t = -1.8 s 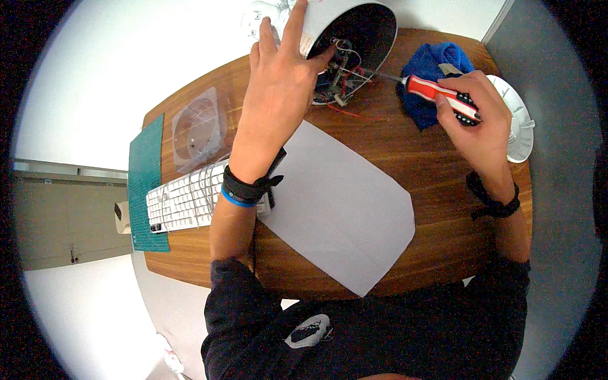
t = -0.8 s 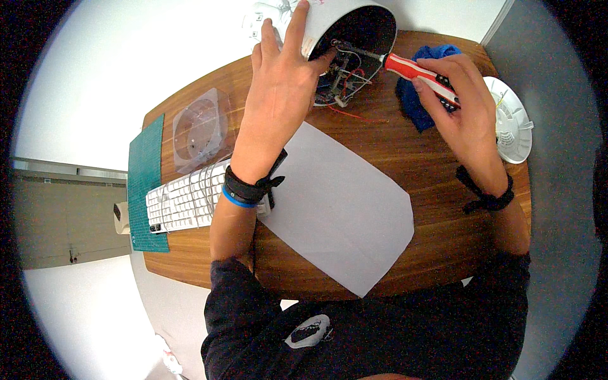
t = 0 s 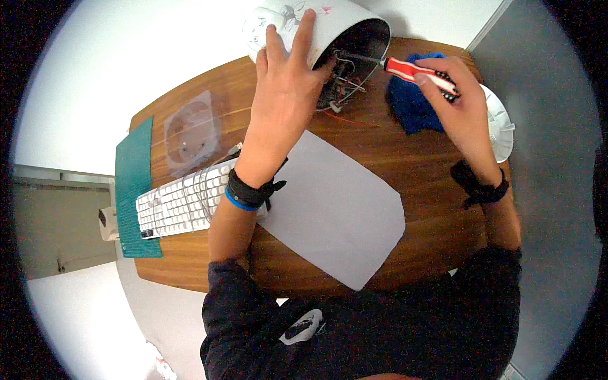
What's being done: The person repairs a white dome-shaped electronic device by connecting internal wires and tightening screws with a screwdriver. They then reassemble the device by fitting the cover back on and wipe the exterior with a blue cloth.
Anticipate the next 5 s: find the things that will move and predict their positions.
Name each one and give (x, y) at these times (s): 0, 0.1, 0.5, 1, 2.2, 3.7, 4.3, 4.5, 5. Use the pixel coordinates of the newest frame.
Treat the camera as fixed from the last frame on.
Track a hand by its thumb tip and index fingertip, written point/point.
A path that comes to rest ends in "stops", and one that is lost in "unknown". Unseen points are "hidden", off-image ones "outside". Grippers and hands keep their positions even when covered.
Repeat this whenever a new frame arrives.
stars-and-stripes handled screwdriver: (401, 68) (397, 73) (398, 80) (399, 77) (396, 81) (399, 84) (398, 87) (397, 88) (392, 92)
right hand: (416, 81)/(422, 68) (412, 92)/(419, 70) (413, 95)/(417, 81) (415, 99)/(416, 73) (431, 80)/(410, 78) (413, 93)/(412, 99) (407, 101)/(411, 90) (406, 101)/(411, 85) (397, 102)/(396, 86)

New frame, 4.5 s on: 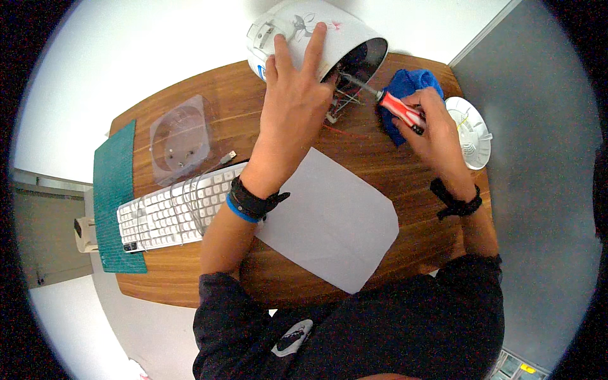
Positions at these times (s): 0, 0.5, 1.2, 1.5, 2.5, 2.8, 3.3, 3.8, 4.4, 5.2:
right hand: (398, 115)/(403, 100) (392, 116)/(391, 101) (392, 109)/(391, 97) (391, 111)/(391, 100) (394, 111)/(395, 90) (397, 106)/(397, 93) (395, 110)/(398, 91) (395, 108)/(398, 94) (388, 112)/(394, 99) (383, 108)/(389, 100)

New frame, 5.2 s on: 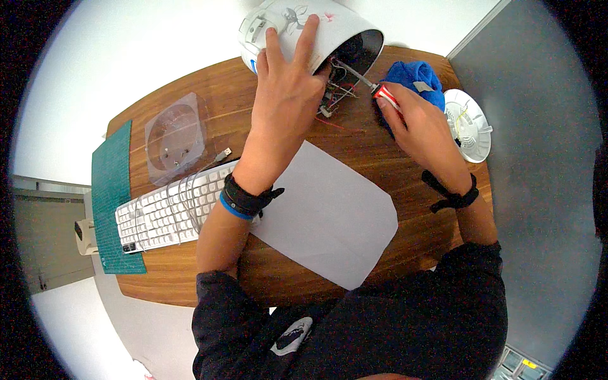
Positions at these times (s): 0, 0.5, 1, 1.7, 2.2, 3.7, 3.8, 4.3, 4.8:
stars-and-stripes handled screwdriver: (383, 94) (377, 98) (385, 93) (384, 106) (394, 135) stops
short white wire: hidden hidden hidden hidden (338, 71) (335, 87) (336, 87) (345, 89) (341, 87)
left hand: (313, 80)/(329, 67) (313, 78)/(330, 67) (315, 79)/(330, 68) (314, 79)/(329, 69) (316, 79)/(325, 73) (311, 86)/(316, 77) (315, 89)/(319, 80) (336, 89)/(333, 78) (325, 85)/(326, 78)
right hand: (380, 101)/(385, 92) (377, 101)/(379, 105) (392, 104)/(391, 82) (375, 112)/(383, 96) (392, 139)/(395, 124) (342, 84)/(353, 74) (344, 86)/(355, 77) (350, 96)/(354, 84) (347, 94)/(349, 83)

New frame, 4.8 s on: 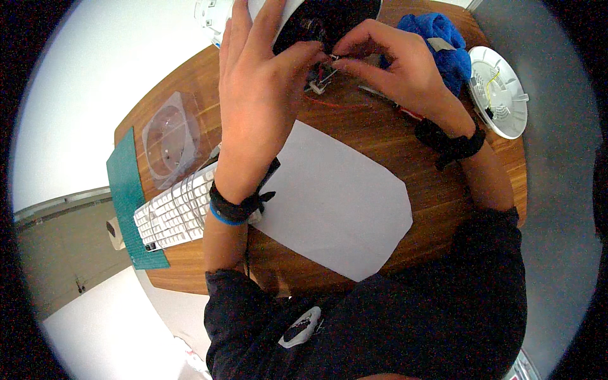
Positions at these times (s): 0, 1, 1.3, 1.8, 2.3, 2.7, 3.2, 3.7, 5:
short white wire: (330, 58) (331, 54) (332, 54) (333, 55) (332, 57) (323, 55) (310, 36) (307, 36) hidden
left hand: (306, 60)/(305, 51) (312, 56)/(313, 48) (306, 59)/(308, 51) (312, 62)/(315, 50) (311, 64)/(316, 52) (308, 56)/(309, 44) (293, 46)/(286, 47) (297, 54)/(275, 62) (297, 42)/outside
right hand: (341, 65)/(341, 51) (344, 62)/(342, 45) (345, 61)/(342, 46) (346, 64)/(342, 48) (348, 60)/(342, 48) (350, 56)/(345, 47) (332, 32)/(330, 21) (325, 27)/(322, 19) (324, 29)/(325, 17)

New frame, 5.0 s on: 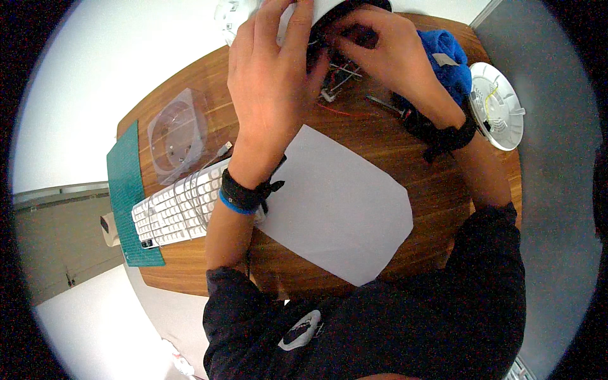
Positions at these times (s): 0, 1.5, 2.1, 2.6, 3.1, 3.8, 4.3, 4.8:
stars-and-stripes handled screwdriver: (405, 114) (412, 120) (403, 78) (420, 80) (404, 67) stops
right hand: (340, 39)/(340, 27) (422, 133)/(423, 109) (410, 100)/(420, 83) (424, 102)/(435, 101) (410, 86)/(420, 85) (410, 87)/(418, 84) (409, 89)/(419, 85) (411, 91)/(415, 64)

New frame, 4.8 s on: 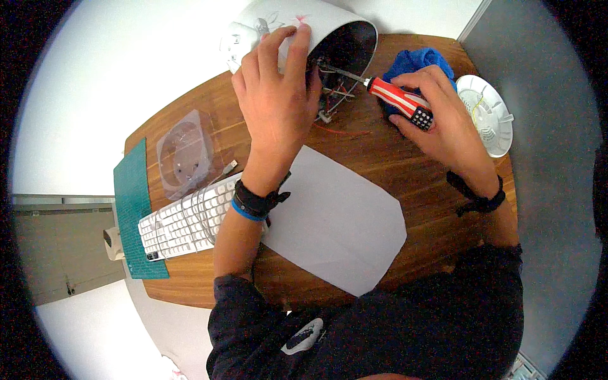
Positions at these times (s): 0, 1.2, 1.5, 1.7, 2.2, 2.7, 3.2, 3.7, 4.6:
stars-and-stripes handled screwdriver: (382, 89) (379, 90) (377, 88) (380, 90) (378, 89) (378, 89) (376, 89) (377, 92) (395, 145)
left hand: (310, 72)/(311, 24) (309, 72)/(307, 24) (310, 73)/(308, 24) (309, 73)/(308, 23) (307, 75)/(309, 24) (304, 72)/(303, 24) (306, 75)/(303, 25) (311, 74)/(307, 27) (299, 72)/(296, 25)
right hand: (397, 109)/(398, 84) (396, 114)/(406, 85) (395, 116)/(405, 94) (397, 105)/(406, 88) (392, 107)/(400, 91) (390, 106)/(402, 95) (384, 96)/(397, 90) (376, 101)/(385, 85) (395, 155)/(398, 140)

